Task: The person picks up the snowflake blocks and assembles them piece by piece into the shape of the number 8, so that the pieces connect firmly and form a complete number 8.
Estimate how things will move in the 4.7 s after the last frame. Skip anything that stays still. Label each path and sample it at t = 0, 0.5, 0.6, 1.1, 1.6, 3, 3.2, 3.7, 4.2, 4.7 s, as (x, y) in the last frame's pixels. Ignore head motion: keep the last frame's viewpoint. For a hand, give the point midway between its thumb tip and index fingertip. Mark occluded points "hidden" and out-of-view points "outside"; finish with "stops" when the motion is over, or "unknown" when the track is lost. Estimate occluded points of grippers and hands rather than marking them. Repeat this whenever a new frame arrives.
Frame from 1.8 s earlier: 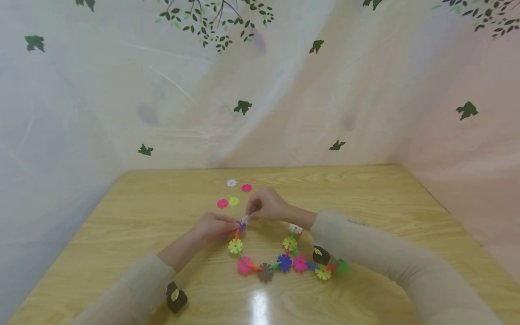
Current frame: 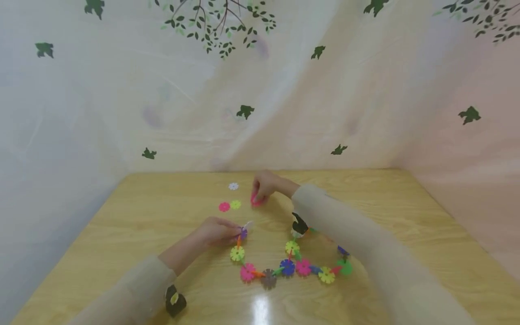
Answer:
multicolored snowflake block chain: (287, 265) (287, 265) (287, 265) (287, 266) (285, 266) (283, 269) stops
pink snowflake block: (255, 201) (259, 219) (260, 220) (259, 225) (260, 228) (249, 230) (246, 231) (239, 234) stops
right hand: (256, 201) (258, 217) (258, 218) (256, 222) (256, 223) (254, 225) (250, 217) (235, 199) (238, 207) (243, 208)

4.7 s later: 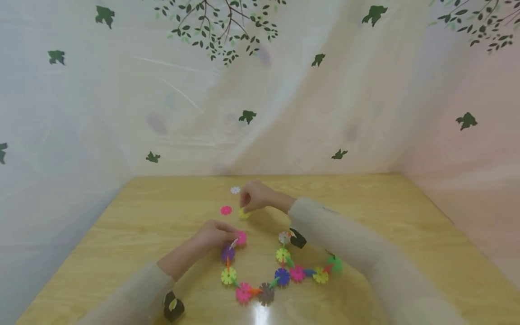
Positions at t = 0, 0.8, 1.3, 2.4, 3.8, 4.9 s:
yellow snowflake block: (244, 214) (250, 232) (250, 233) (250, 236) stops
pink snowflake block: (226, 210) (226, 210) (226, 210) (226, 210) (233, 212) (250, 220)
right hand: (245, 210) (253, 231) (253, 233) (253, 236) (231, 212) (250, 216)

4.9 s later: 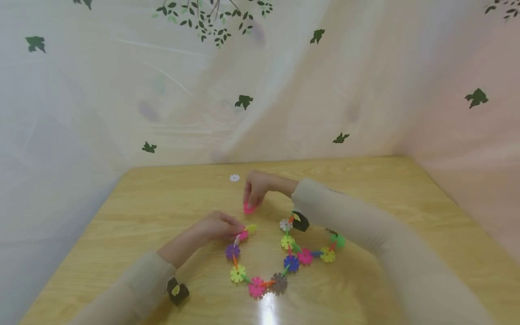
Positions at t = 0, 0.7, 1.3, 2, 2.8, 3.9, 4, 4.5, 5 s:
pink snowflake block: (242, 235) (242, 235) (243, 234) (243, 235) (244, 233) (233, 238) stops
pink snowflake block: (249, 209) (261, 222) (261, 226) (262, 227) (260, 224) (249, 227) stops
right hand: (249, 206) (261, 220) (261, 223) (263, 225) (261, 220) (253, 209) (252, 201) (233, 180) (233, 180)

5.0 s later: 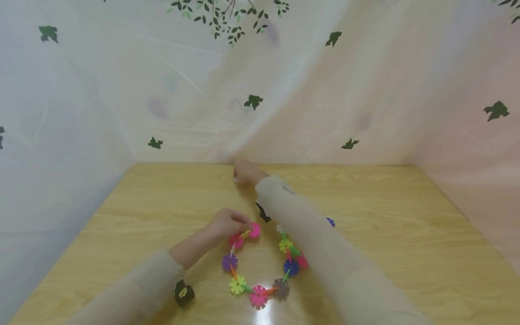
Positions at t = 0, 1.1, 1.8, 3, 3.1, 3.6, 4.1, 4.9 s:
multicolored snowflake block chain: (290, 264) (290, 264) (291, 264) (304, 257) (304, 257) (303, 256) (295, 251) (292, 249)
pink snowflake block: (236, 242) (237, 242) (237, 242) (247, 255) stops
yellow snowflake block: (245, 234) (245, 235) (245, 235) (253, 243) stops
pink snowflake block: (254, 230) (254, 231) (254, 230) (261, 239) stops
white snowflake block: hidden (250, 190) (263, 225) (266, 233) (266, 234) (266, 232) (268, 235) (268, 236)
left hand: (253, 228) (252, 228) (252, 229) (261, 236) stops
right hand: (239, 180) (250, 190) (264, 225) (268, 233) (273, 228) (296, 234) (284, 231) (278, 231)

